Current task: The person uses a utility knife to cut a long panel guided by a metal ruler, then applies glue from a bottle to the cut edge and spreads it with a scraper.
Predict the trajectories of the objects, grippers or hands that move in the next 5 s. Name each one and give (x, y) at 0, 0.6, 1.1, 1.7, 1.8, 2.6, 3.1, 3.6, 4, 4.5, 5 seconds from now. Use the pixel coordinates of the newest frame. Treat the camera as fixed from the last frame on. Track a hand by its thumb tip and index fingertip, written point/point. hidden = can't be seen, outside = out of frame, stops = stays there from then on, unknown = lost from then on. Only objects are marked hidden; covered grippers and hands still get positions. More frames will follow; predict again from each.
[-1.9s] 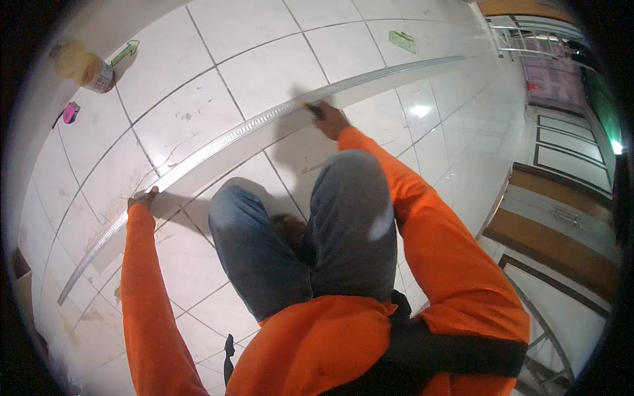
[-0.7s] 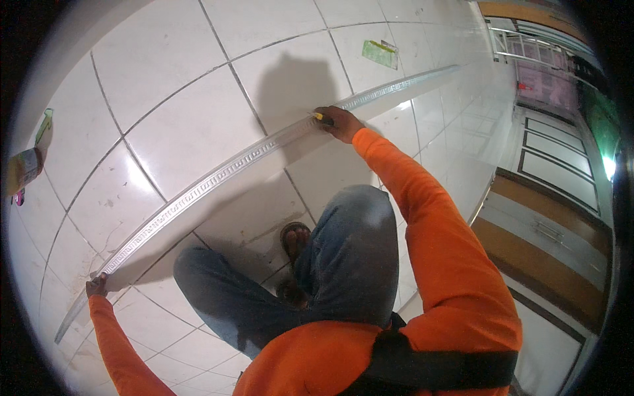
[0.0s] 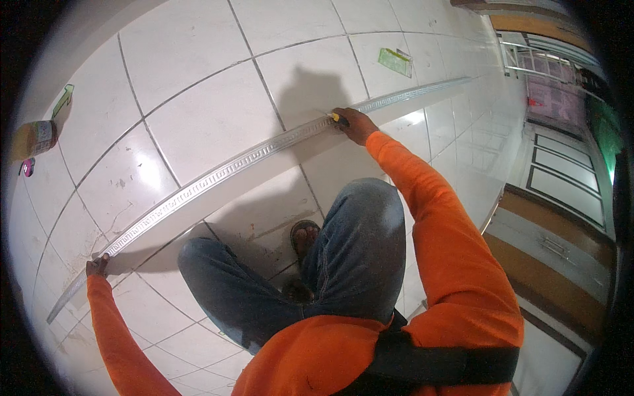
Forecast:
long silver metal ruler: (248, 157) (203, 182) (216, 173) (179, 198) (173, 202) (168, 207) (165, 209) (167, 206) (162, 209) (189, 195) (176, 203)
yellow and black utility knife: (338, 119) (352, 104) (356, 101) (351, 104) (347, 103) (107, 229) (106, 244) (116, 222) (116, 234) (187, 170) (133, 217)
left hand: (104, 256)/(100, 263) (114, 249)/(100, 255) (116, 246)/(107, 248) (123, 246)/(107, 250) (119, 246)/(105, 260) (122, 243)/(99, 260) (124, 244)/(98, 260) (122, 242)/(98, 259) (123, 244)/(97, 260) (124, 245)/(100, 263) (128, 239)/(102, 258)
right hand: (337, 124)/(334, 112) (344, 115)/(346, 103) (351, 105)/(348, 107) (341, 109)/(338, 111) (340, 106)/(332, 110) (114, 230)/(110, 221) (113, 242)/(108, 236) (122, 220)/(119, 210) (120, 233)/(116, 225) (199, 175)/(195, 163) (139, 218)/(136, 210)

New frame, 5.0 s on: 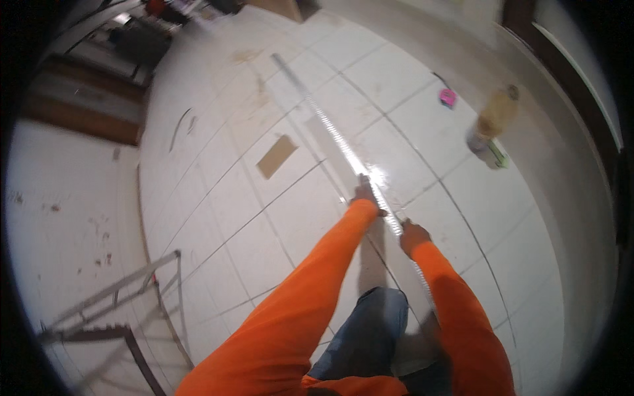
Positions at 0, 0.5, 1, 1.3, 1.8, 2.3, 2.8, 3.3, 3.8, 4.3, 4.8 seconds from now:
long silver metal ruler: (416, 269) (428, 262) (417, 221) (425, 243) (419, 256) (429, 267) (422, 265) (426, 268) (425, 269) (399, 231) (424, 268)
yellow and black utility knife: (404, 225) (481, 303) (433, 217) (421, 204) (390, 189) (475, 329) (408, 217) (447, 273) (469, 332) (391, 190) (474, 333)
left hand: (383, 214)/(363, 174) (393, 200)/(368, 162) (382, 175)/(376, 161) (391, 191)/(374, 162) (383, 203)/(362, 164) (386, 195)/(366, 157) (384, 196)/(363, 160) (385, 197)/(363, 161) (384, 194)/(365, 157) (381, 200)/(363, 161) (383, 194)/(364, 159)
right hand: (405, 233)/(408, 227) (478, 311)/(481, 307) (425, 224)/(427, 223) (422, 212)/(427, 202) (393, 195)/(397, 193) (474, 334)/(479, 327) (412, 226)/(415, 223) (450, 284)/(451, 280) (465, 334)/(470, 325) (395, 200)/(398, 195) (474, 343)/(479, 333)

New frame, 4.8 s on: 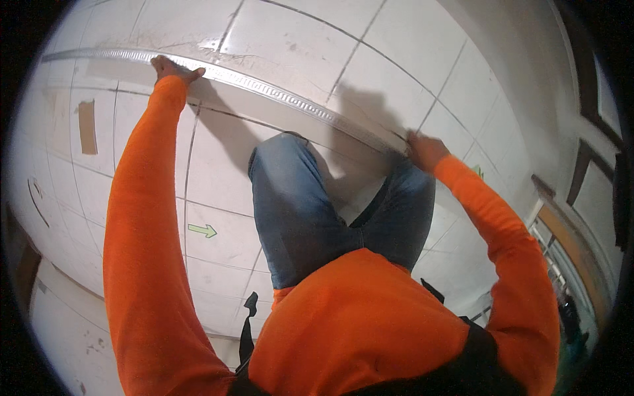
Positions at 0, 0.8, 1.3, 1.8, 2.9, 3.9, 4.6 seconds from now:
long silver metal ruler: (302, 103) (297, 107) (275, 98) (281, 98) (289, 88) (288, 89) (320, 112)
yellow and black utility knife: (407, 141) (391, 133) (361, 130) (357, 123) (421, 171) (418, 162) (394, 135)
left hand: (203, 68)/(162, 55) (198, 72)/(156, 60) (319, 117)/(294, 108) (323, 121)/(305, 105) (329, 112)/(311, 98) (343, 116)/(300, 98) (345, 134)/(304, 106)
right hand: (414, 152)/(412, 138) (393, 142)/(396, 134) (361, 130)/(364, 130) (356, 126)/(359, 126) (418, 165)/(414, 158) (409, 170)/(409, 158) (396, 143)/(396, 135)

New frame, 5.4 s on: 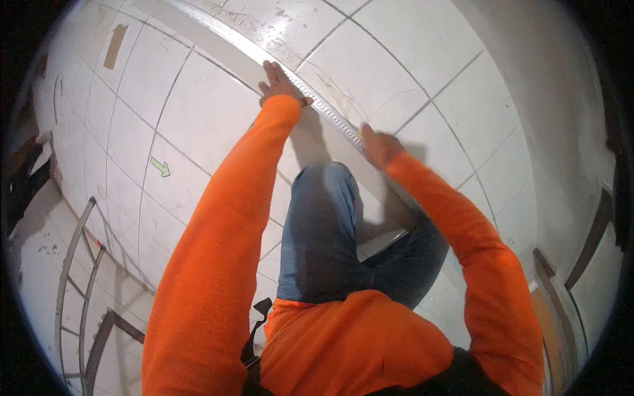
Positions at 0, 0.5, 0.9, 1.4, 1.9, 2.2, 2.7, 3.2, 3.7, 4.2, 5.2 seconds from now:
long silver metal ruler: (292, 77) (293, 75) (307, 90) (307, 88) (310, 91) (308, 94) (306, 93) (308, 96) (307, 98) (286, 84) (350, 26)
yellow and black utility knife: (365, 129) (298, 65) (392, 163) (342, 101) (428, 206) (377, 130) (424, 186) (424, 207) (424, 197) (392, 167) (374, 157)
left hand: (311, 101)/(274, 63) (310, 102)/(273, 64) (310, 96)/(273, 63) (306, 96)/(270, 61) (303, 94)/(268, 61) (294, 93)/(266, 58) (291, 88)/(257, 56) (289, 90)/(260, 56) (286, 87)/(260, 55) (308, 100)/(272, 63) (282, 154)/(259, 113)
right hand: (368, 141)/(369, 135) (307, 76)/(311, 71) (394, 173)/(394, 165) (348, 110)/(351, 104) (431, 211)/(431, 203) (384, 142)/(384, 134) (427, 198)/(429, 189) (428, 210)/(429, 207) (424, 208)/(427, 201) (380, 179)/(394, 169) (361, 165)/(378, 149)

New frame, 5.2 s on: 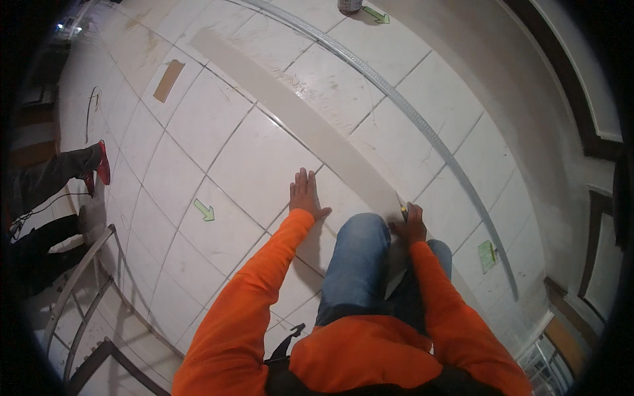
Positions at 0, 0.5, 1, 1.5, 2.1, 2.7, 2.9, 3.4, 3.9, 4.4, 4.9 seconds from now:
yellow and black utility knife: (404, 211) (399, 204) (401, 202) (405, 210) (418, 220) (437, 221) (476, 215) (530, 260) (508, 317) stops
long drywall panel strip: (322, 138) (322, 138) (323, 145) (339, 153) (347, 153) (367, 160) (400, 144) (489, 190) (486, 334) (456, 329) (477, 337)
left hand: (328, 209)/(309, 172) (327, 209)/(308, 167) (326, 209)/(308, 165) (343, 190)/(332, 167) (325, 148)/(329, 127) (371, 158)/(369, 147) (406, 145)/(405, 135) (513, 223)/(521, 218) (471, 293)/(479, 280) (314, 193)/(307, 165) (193, 79)/(203, 66)
right hand: (394, 218)/(408, 205) (389, 224)/(407, 205) (401, 214)/(409, 208) (413, 219)/(412, 211) (426, 227)/(425, 222) (443, 230)/(444, 225) (477, 224)/(481, 219) (529, 263)/(534, 263) (507, 318)/(510, 318) (501, 324)/(504, 324) (504, 315)/(507, 311)

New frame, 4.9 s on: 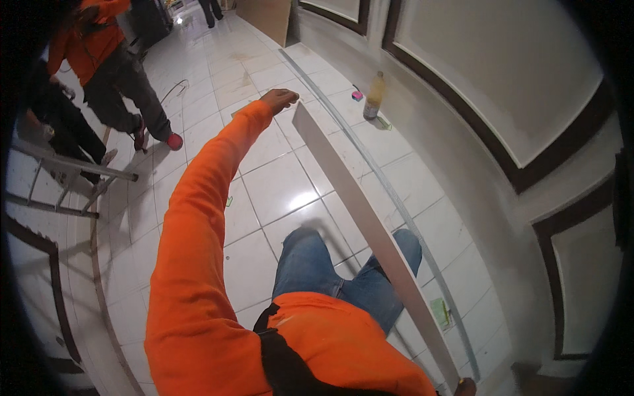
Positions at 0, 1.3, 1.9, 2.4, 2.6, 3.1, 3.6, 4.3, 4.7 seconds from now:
yellow and black utility knife: (462, 381) (465, 362) (465, 348) (463, 352) (447, 353) (405, 346) (402, 350) (401, 337) (408, 347)
long drywall panel strip: (414, 302) (405, 268) (409, 283) (418, 278) (412, 278) (409, 272) (407, 273) (408, 269) (414, 274)
left hand: (297, 97)/(297, 98) (360, 159)/(356, 153) (387, 236)/(393, 224) (378, 207)/(383, 201) (372, 212)/(386, 215) (361, 206)/(382, 199) (338, 166)/(333, 170) (362, 188)/(365, 195) (384, 213)/(382, 220)
right hand: (462, 379)/(465, 377) (465, 364)/(467, 362) (463, 356)/(465, 354) (456, 355)/(461, 352) (441, 355)/(447, 353) (417, 340)/(408, 341) (420, 348)/(409, 346) (415, 333)/(404, 332) (427, 345)/(416, 344)

